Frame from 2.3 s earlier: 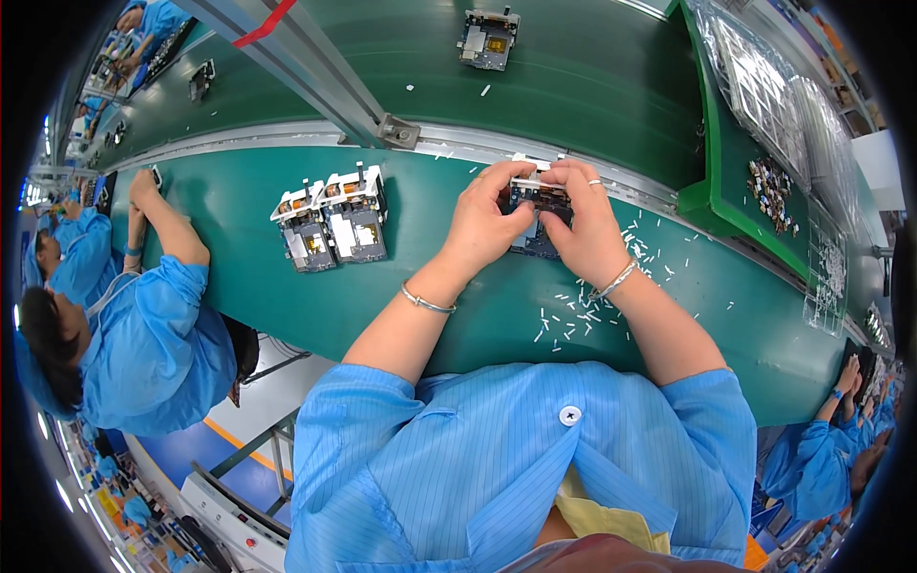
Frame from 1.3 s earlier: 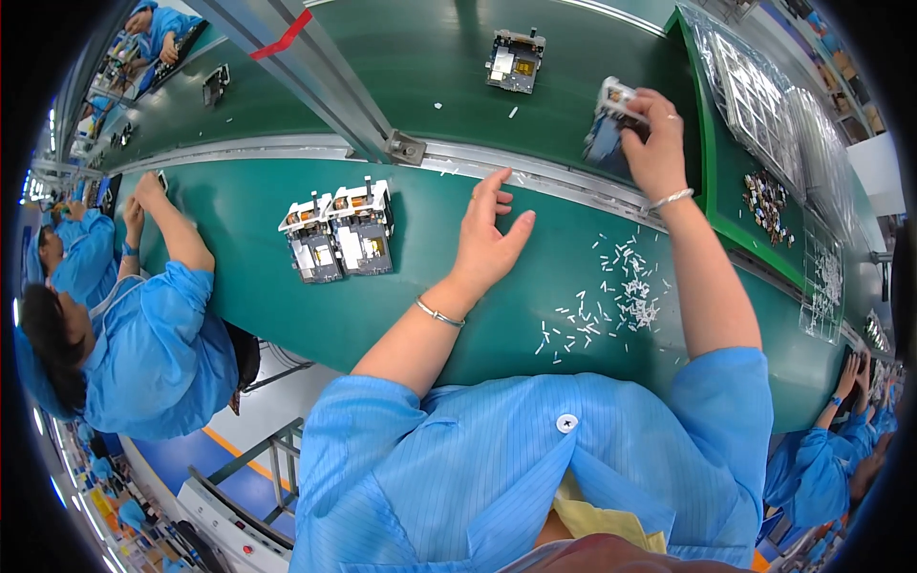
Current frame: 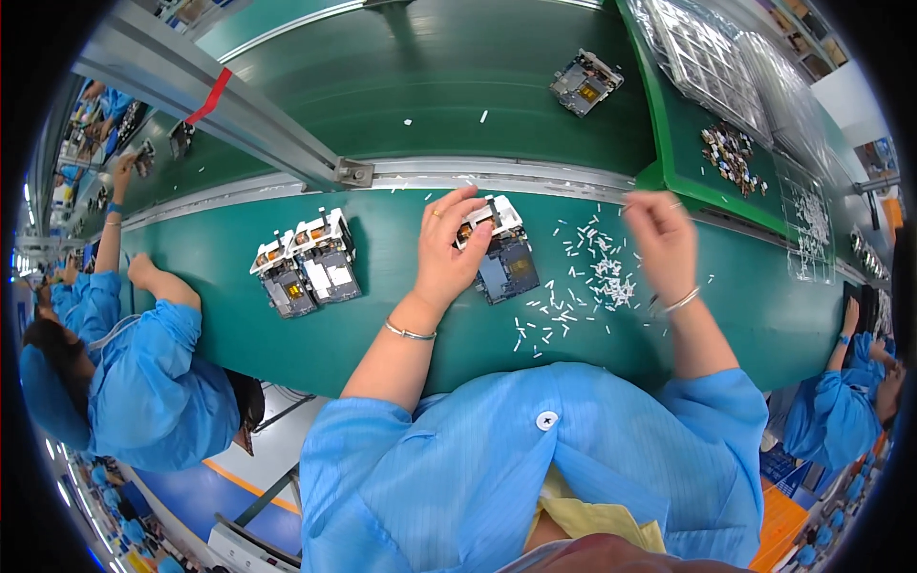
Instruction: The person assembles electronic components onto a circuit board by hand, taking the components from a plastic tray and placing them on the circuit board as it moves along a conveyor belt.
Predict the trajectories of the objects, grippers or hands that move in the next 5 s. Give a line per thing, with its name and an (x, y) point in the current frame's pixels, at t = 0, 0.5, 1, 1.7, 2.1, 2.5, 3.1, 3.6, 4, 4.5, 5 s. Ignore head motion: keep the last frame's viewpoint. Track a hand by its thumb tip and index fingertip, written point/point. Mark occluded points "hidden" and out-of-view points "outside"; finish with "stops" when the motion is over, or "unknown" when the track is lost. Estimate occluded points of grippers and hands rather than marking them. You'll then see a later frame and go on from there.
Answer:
small flex cable component: hidden hidden (687, 163) (567, 270) (531, 289) (531, 280) (506, 254) (500, 248) (501, 245) hidden hidden
right hand: (630, 211)/(626, 204) (688, 173)/(687, 155) (689, 172)/(692, 158) (575, 277)/(579, 260) (542, 291)/(545, 278) (554, 300)/(555, 291) (524, 258)/(520, 249) (514, 250)/(513, 242) (517, 247)/(515, 240) (519, 251)/(514, 230) (519, 250)/(512, 224)

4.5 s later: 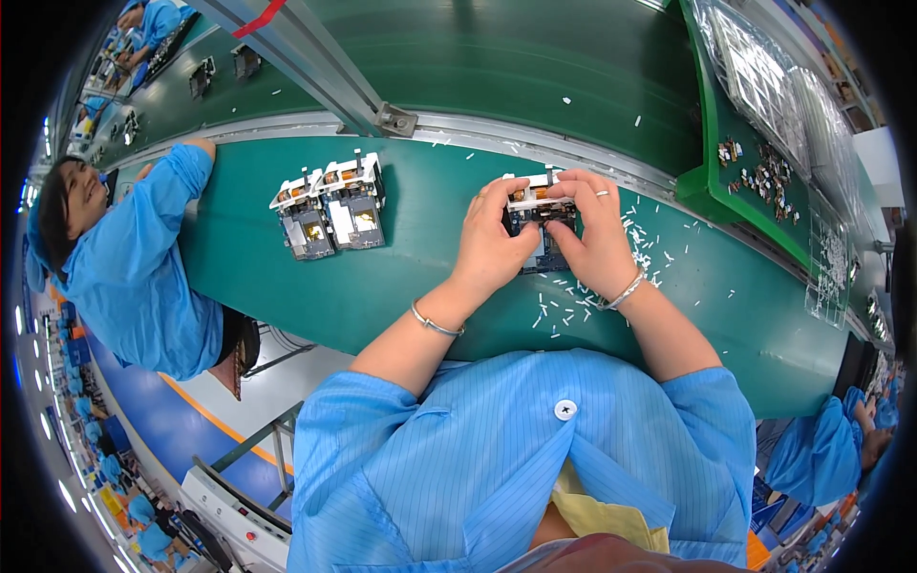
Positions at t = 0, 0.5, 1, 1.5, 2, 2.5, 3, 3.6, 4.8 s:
circuit board assembly with white bracket: (539, 222) (540, 223) (615, 77) (628, 92) stops
circuit board assembly with white bracket: (352, 202) (352, 202) (352, 202) (424, 181) (501, 193) (501, 193) (501, 193) (502, 189) (519, 207)
small flex cable component: hidden hidden hidden (722, 150) (668, 195) (564, 251) (567, 242) (563, 241) (531, 202)
left hand: (531, 226)/(522, 186) (531, 229)/(522, 187) (392, 217)/(366, 182) (465, 223)/(440, 169) (574, 255)/(578, 239) (553, 249)/(557, 251) (556, 250)/(555, 249) (519, 235)/(521, 213) (521, 211)/(513, 177)
right hand: (553, 226)/(553, 204) (553, 225)/(550, 198) (630, 122)/(628, 105) (724, 157)/(727, 153) (677, 202)/(674, 192) (576, 257)/(578, 250) (588, 241)/(594, 239) (568, 247)/(569, 236) (545, 205)/(544, 198)

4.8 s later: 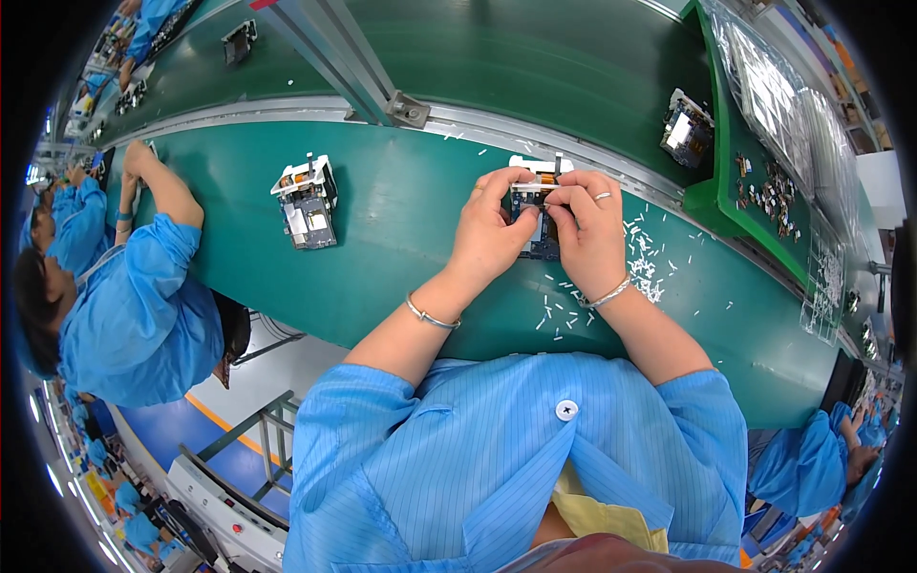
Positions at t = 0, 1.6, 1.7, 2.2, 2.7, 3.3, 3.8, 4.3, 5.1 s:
circuit board assembly with white bracket: (537, 209) (664, 87) stops
circuit board assembly with white bracket: (307, 203) (307, 203) (307, 203) (407, 177) (494, 190) (494, 190) (494, 190) (497, 192) (534, 208)
small flex cable component: hidden hidden hidden (760, 174) (592, 245) (567, 251) (568, 253) (558, 237) (540, 202)
left hand: (531, 212)/(526, 176) (481, 214)/(477, 182) (375, 197)/(353, 169) (432, 209)/(399, 161) (582, 267)/(577, 258) (551, 257)/(558, 250) (550, 258)/(553, 259) (488, 202)/(485, 159) (528, 217)/(520, 172)
right hand: (557, 208)/(557, 200) (704, 142)/(708, 132) (745, 159)/(754, 161) (755, 168)/(760, 168) (602, 245)/(601, 234) (568, 258)/(573, 257) (582, 262)/(585, 260) (569, 248)/(570, 237) (553, 208)/(553, 200)

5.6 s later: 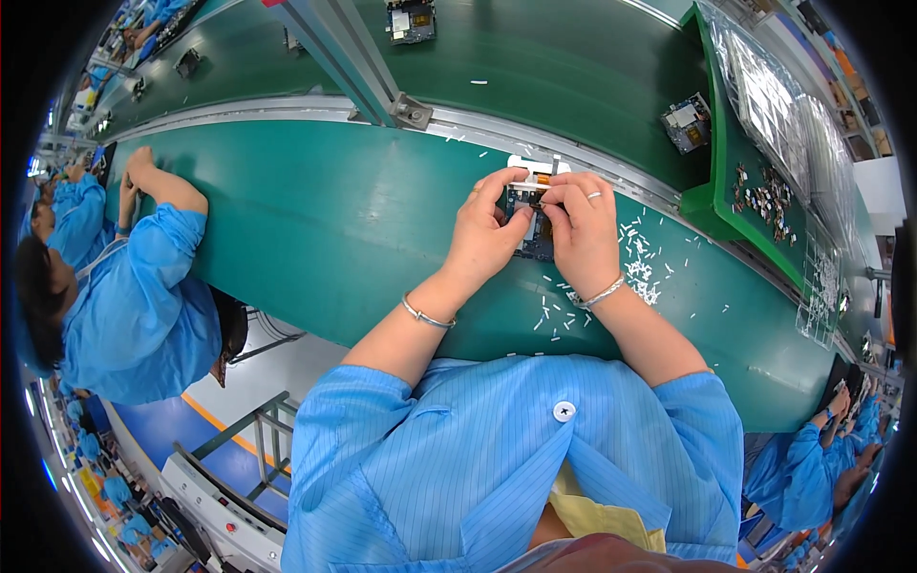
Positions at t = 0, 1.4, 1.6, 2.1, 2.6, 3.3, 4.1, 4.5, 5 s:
small flex cable component: (537, 202) hidden hidden hidden hidden hidden hidden hidden (565, 201)
left hand: (526, 213)/(521, 175) (527, 208)/(525, 183) (526, 205)/(524, 178) (532, 211)/(532, 180) (533, 207)/(537, 174) (535, 206)/(537, 177) (536, 209)/(540, 177) (534, 210)/(539, 171) (533, 212)/(536, 170)
right hand: (549, 207)/(550, 200) (550, 210)/(551, 184) (549, 209)/(549, 183) (554, 205)/(556, 194) (558, 207)/(562, 198) (559, 207)/(563, 192) (556, 212)/(564, 181) (560, 210)/(562, 196) (572, 209)/(576, 197)

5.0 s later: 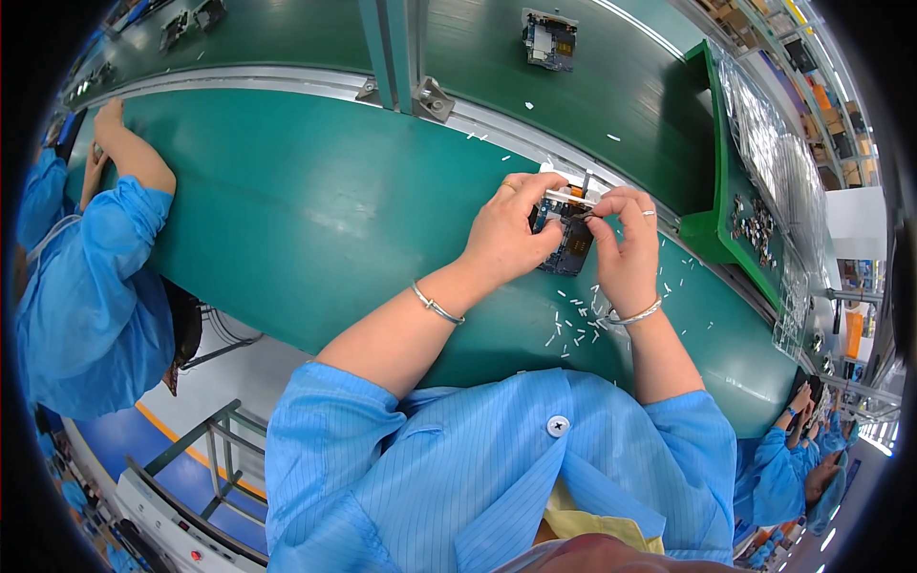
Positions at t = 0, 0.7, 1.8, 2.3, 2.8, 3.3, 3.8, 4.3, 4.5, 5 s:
small flex cable component: (586, 216) (572, 215) hidden (574, 219) (580, 230) (577, 229) (580, 240) (573, 236) (574, 240) (582, 221)
right hand: (591, 224)/(599, 213) (583, 222)/(589, 213) (581, 226)/(592, 203) (583, 225)/(587, 217) (590, 238)/(591, 227) (588, 235)/(592, 226) (591, 252)/(590, 245) (585, 252)/(586, 245) (584, 248)/(588, 238) (599, 227)/(605, 217)

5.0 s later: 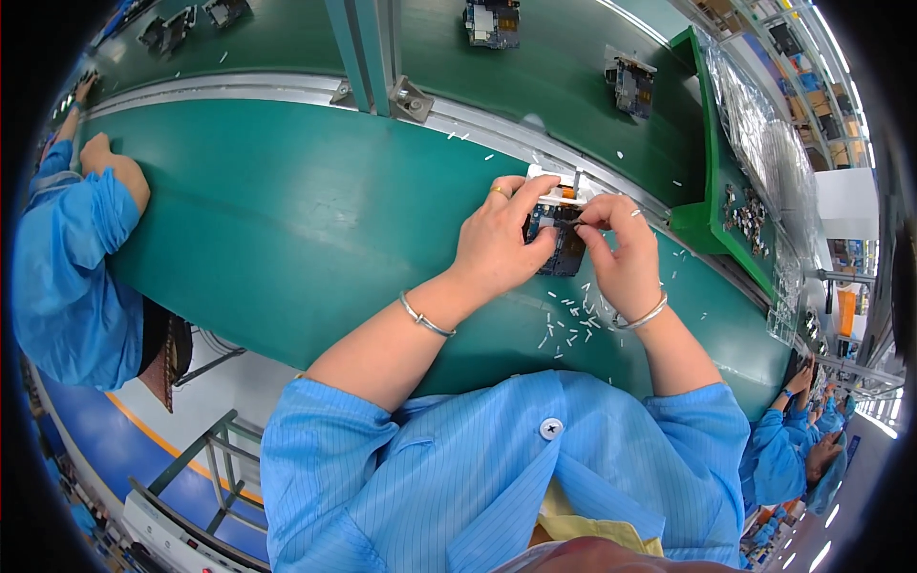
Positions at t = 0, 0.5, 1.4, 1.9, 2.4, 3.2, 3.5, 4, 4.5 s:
circuit board assembly with white bracket: (556, 222) (379, 202) (292, 204) stops
circuit board assembly with white bracket: (630, 83) (637, 93) (572, 237) (561, 223) (559, 234) stops
small flex cable component: (570, 222) (571, 241) (572, 275) (572, 277) (565, 237) (562, 231) stops
left hand: (543, 233)/(551, 181) (366, 226)/(345, 167) (544, 258)/(543, 203) (558, 285)/(563, 264) (539, 252)/(548, 189) (546, 240)/(547, 190) (543, 239)/(548, 191) stops
right hand: (588, 227)/(594, 217) (639, 107)/(636, 105) (579, 284)/(587, 276) (577, 283)/(583, 271) (576, 244)/(580, 235) (574, 237)/(577, 228) stops

